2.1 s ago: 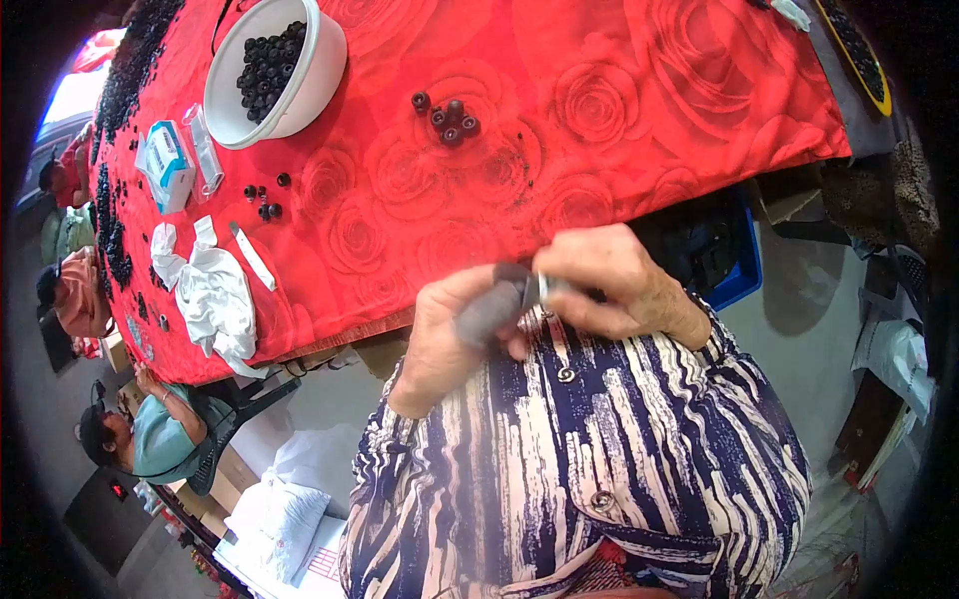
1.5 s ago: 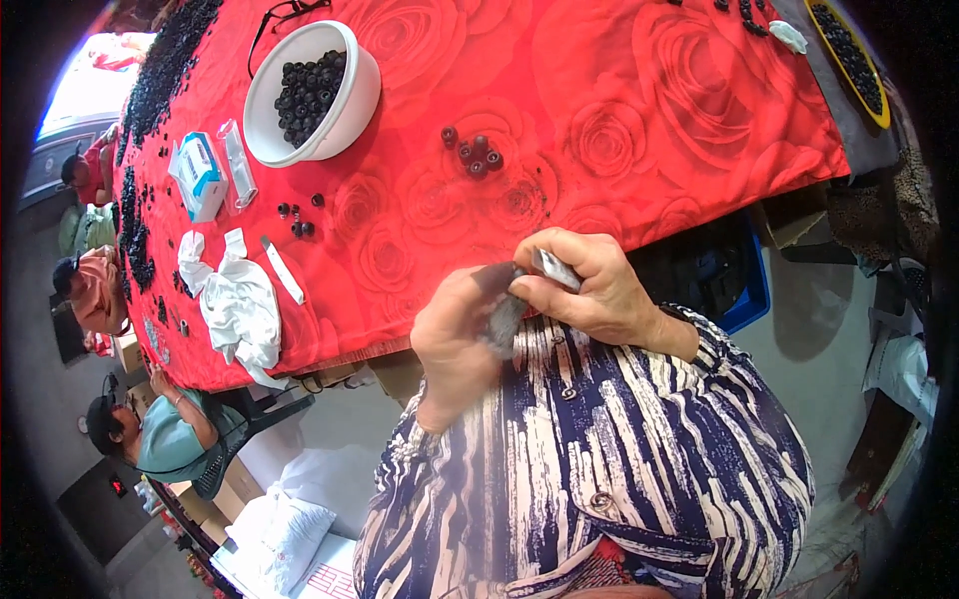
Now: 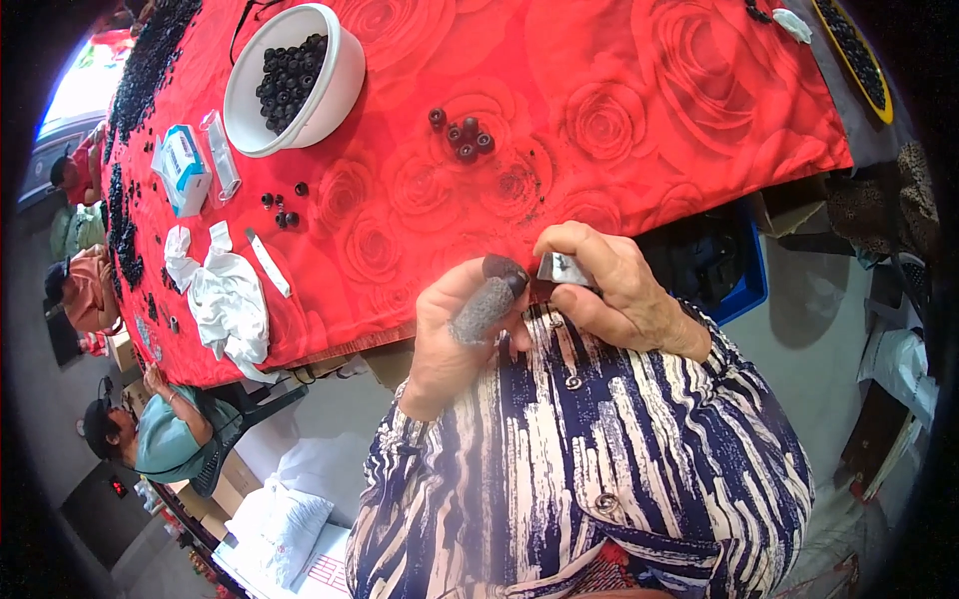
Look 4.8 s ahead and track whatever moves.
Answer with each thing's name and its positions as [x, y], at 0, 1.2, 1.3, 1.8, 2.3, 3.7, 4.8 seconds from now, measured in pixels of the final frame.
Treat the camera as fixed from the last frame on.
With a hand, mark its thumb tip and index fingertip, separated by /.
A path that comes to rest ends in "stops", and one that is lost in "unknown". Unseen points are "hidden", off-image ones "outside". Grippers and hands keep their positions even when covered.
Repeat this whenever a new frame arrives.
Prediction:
small metal utility knife: [563, 270] [548, 273] [546, 280] [543, 279] [562, 312] [534, 269] [555, 311]
small black round cap: [515, 282] [527, 292] [527, 298] [516, 275] [517, 281] [517, 288] [537, 311]
left hand: [496, 284]/[514, 269] [508, 293]/[523, 272] [503, 298]/[522, 280] [490, 264]/[519, 271] [495, 277]/[525, 282] [490, 285]/[513, 271] [510, 300]/[541, 307]
right hand: [551, 294]/[544, 252] [549, 284]/[544, 263] [549, 294]/[546, 271] [533, 294]/[525, 254] [519, 298]/[520, 272] [538, 280]/[533, 259] [563, 320]/[555, 299]

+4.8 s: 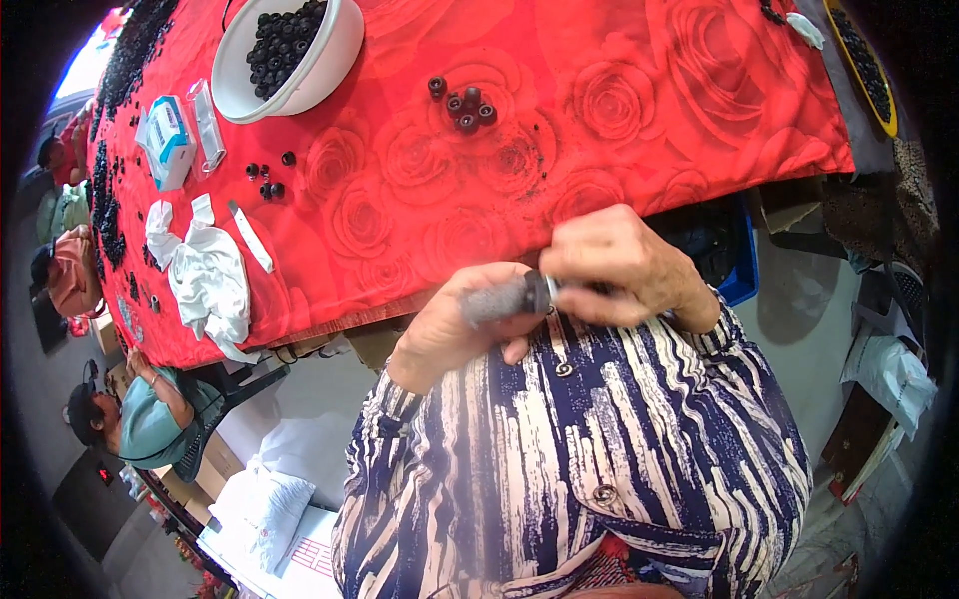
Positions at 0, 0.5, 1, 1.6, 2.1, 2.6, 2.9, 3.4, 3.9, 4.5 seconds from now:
small metal utility knife: [553, 292] [543, 260] [546, 269] [544, 244] [559, 277] [557, 241] [555, 277] [570, 286] [575, 288] [530, 242]
small black round cap: [535, 292] [525, 284] [528, 290] [507, 248] [510, 238] [502, 231] [506, 255] [513, 263] [512, 250] [507, 262]
left hand: [507, 280]/[539, 288] [499, 262]/[529, 274] [506, 270]/[536, 281] [486, 251]/[497, 235] [479, 235]/[508, 245] [503, 257]/[489, 221] [469, 250]/[495, 245] [495, 251]/[522, 253] [488, 247]/[512, 238] [488, 264]/[507, 243]
right hand: [561, 302]/[553, 280] [549, 269]/[540, 247] [552, 284]/[543, 260] [520, 277]/[517, 236] [516, 256]/[513, 226] [512, 249]/[510, 220] [504, 273]/[500, 241] [522, 279]/[514, 249] [535, 284]/[534, 254] [533, 256]/[527, 228]

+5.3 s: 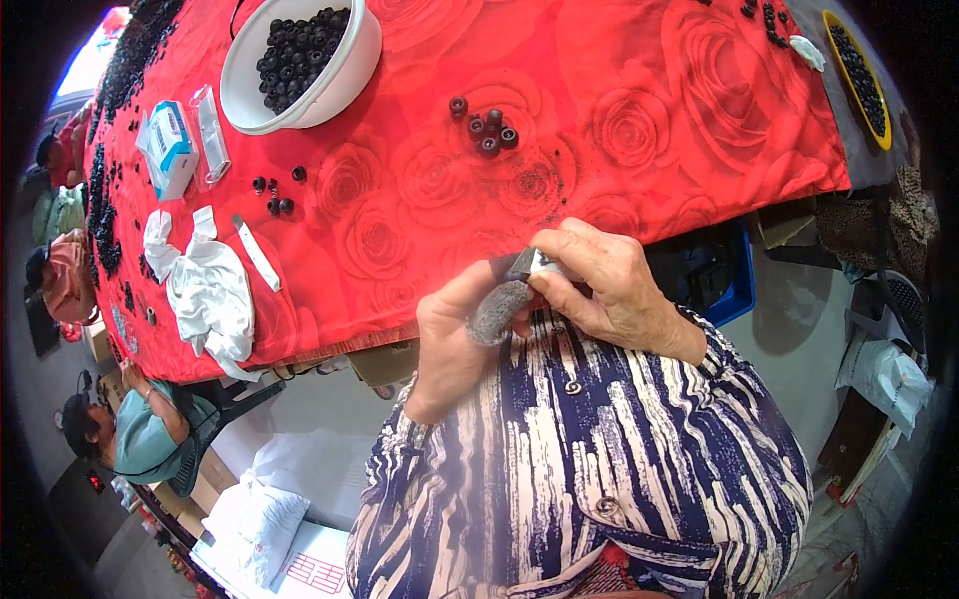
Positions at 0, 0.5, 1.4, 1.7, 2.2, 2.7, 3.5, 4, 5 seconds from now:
small metal utility knife: [536, 264] [541, 260] [543, 261] [542, 263] [544, 266] [546, 271] [555, 307] [565, 291] [603, 200]
small black round cap: [515, 280] [511, 277] [517, 278] [515, 280] [517, 281] [523, 287] [530, 295] [519, 272] hidden
left hand: [519, 294]/[525, 265] [520, 301]/[524, 263] [517, 295]/[529, 270] [517, 299]/[527, 273] [522, 303]/[530, 275] [528, 303]/[538, 278] [511, 292]/[531, 286] [496, 273]/[517, 275] [489, 156]/[475, 135]
right hand: [541, 276]/[538, 246] [543, 276]/[541, 243] [545, 277]/[539, 248] [543, 278]/[539, 248] [547, 279]/[541, 251] [552, 283]/[545, 259] [555, 310]/[529, 275] [563, 281]/[556, 254] [592, 189]/[598, 173]

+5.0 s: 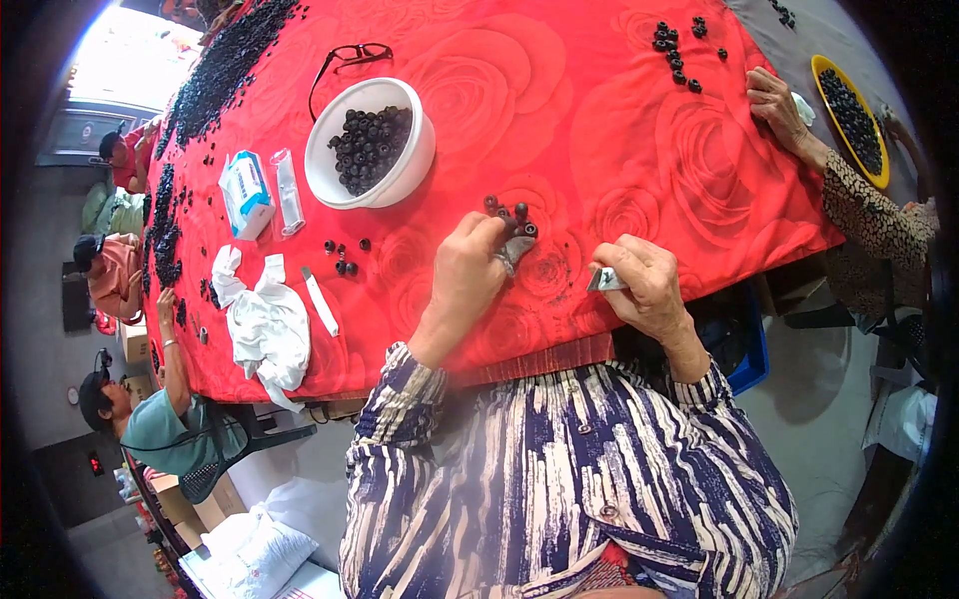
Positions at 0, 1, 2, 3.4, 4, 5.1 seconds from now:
small metal utility knife: [605, 280] [585, 379] [584, 370] [586, 415] [571, 349] [561, 377]
small black round cap: [512, 229] [548, 369] [548, 352] stops
left hand: [517, 244]/[507, 226] [537, 361]/[551, 366] [541, 367]/[529, 344] [526, 359]/[548, 349] [534, 373]/[547, 348] [530, 366]/[548, 348]
right hand: [598, 272]/[601, 258] [554, 382]/[543, 356] [543, 379]/[549, 344] [562, 384]/[554, 363] [572, 363]/[569, 338] [567, 388]/[563, 368]

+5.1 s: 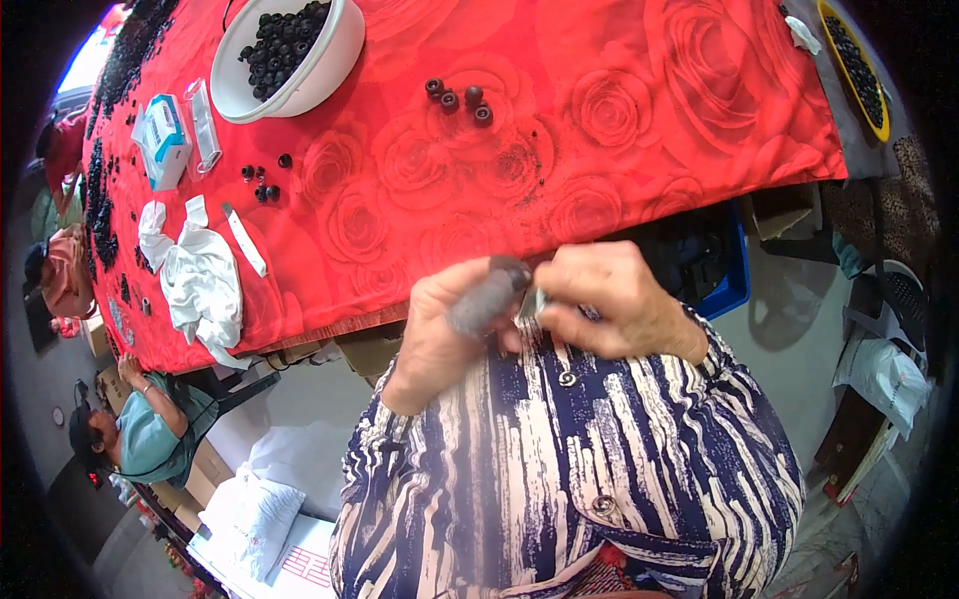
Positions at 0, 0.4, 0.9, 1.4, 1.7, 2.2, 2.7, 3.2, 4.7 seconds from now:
small metal utility knife: [536, 302] [549, 263] [547, 265] [533, 308] [560, 253] [556, 306] [567, 347] [559, 354] [536, 268]
small black round cap: [518, 279] [516, 278] [522, 282] [521, 263] [513, 256] [514, 291] [521, 298] [505, 263] [518, 287]
left hand: [496, 291]/[518, 266] [494, 290]/[514, 259] [503, 291]/[522, 258] [502, 277]/[523, 258] [507, 285]/[505, 249] [484, 284]/[511, 287] [499, 291]/[524, 287] [485, 277]/[511, 266] [488, 283]/[513, 263]
right hand: [545, 316]/[538, 291] [552, 279]/[544, 253] [549, 282]/[547, 256] [544, 314]/[535, 292] [537, 284]/[536, 256] [514, 312]/[506, 273] [526, 329]/[513, 287] [531, 323]/[525, 297] [540, 284]/[538, 261]

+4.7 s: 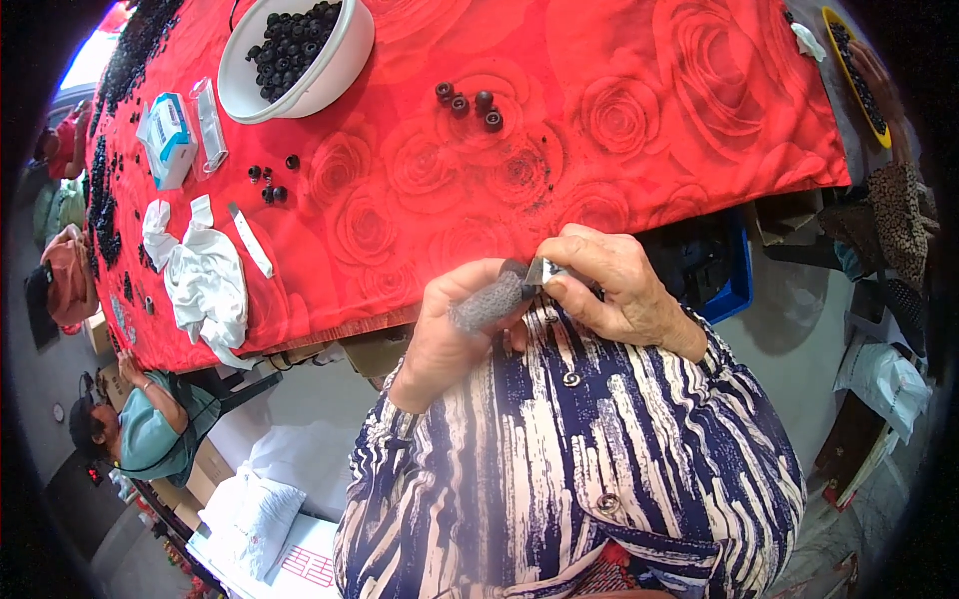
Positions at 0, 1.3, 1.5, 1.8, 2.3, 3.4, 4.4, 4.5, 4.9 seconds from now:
small metal utility knife: [545, 273] [554, 262] [553, 267] [533, 324] [558, 321] [573, 196] [571, 269] [577, 282] [585, 283]
small black round cap: [527, 291] [533, 277] [533, 282] [532, 267] [515, 273] hidden hidden hidden hidden
small black round cap: [445, 91] [445, 91] [445, 91] [445, 91] [445, 91] [454, 90] [520, 237] [526, 252] [531, 277]
left hand: [498, 287]/[523, 267] [507, 276]/[529, 260] [505, 281]/[526, 268] [504, 268]/[526, 261] [488, 266]/[523, 272] [457, 109]/[457, 84] [507, 235]/[533, 223] [514, 249]/[539, 236] [524, 279]/[539, 270]
right hand: [549, 288]/[548, 266] [555, 279]/[553, 255] [554, 281]/[552, 258] [547, 327]/[549, 305] [519, 294]/[522, 264] [554, 178]/[565, 166] [537, 255]/[526, 223] [540, 266]/[528, 234] [538, 296]/[529, 259]

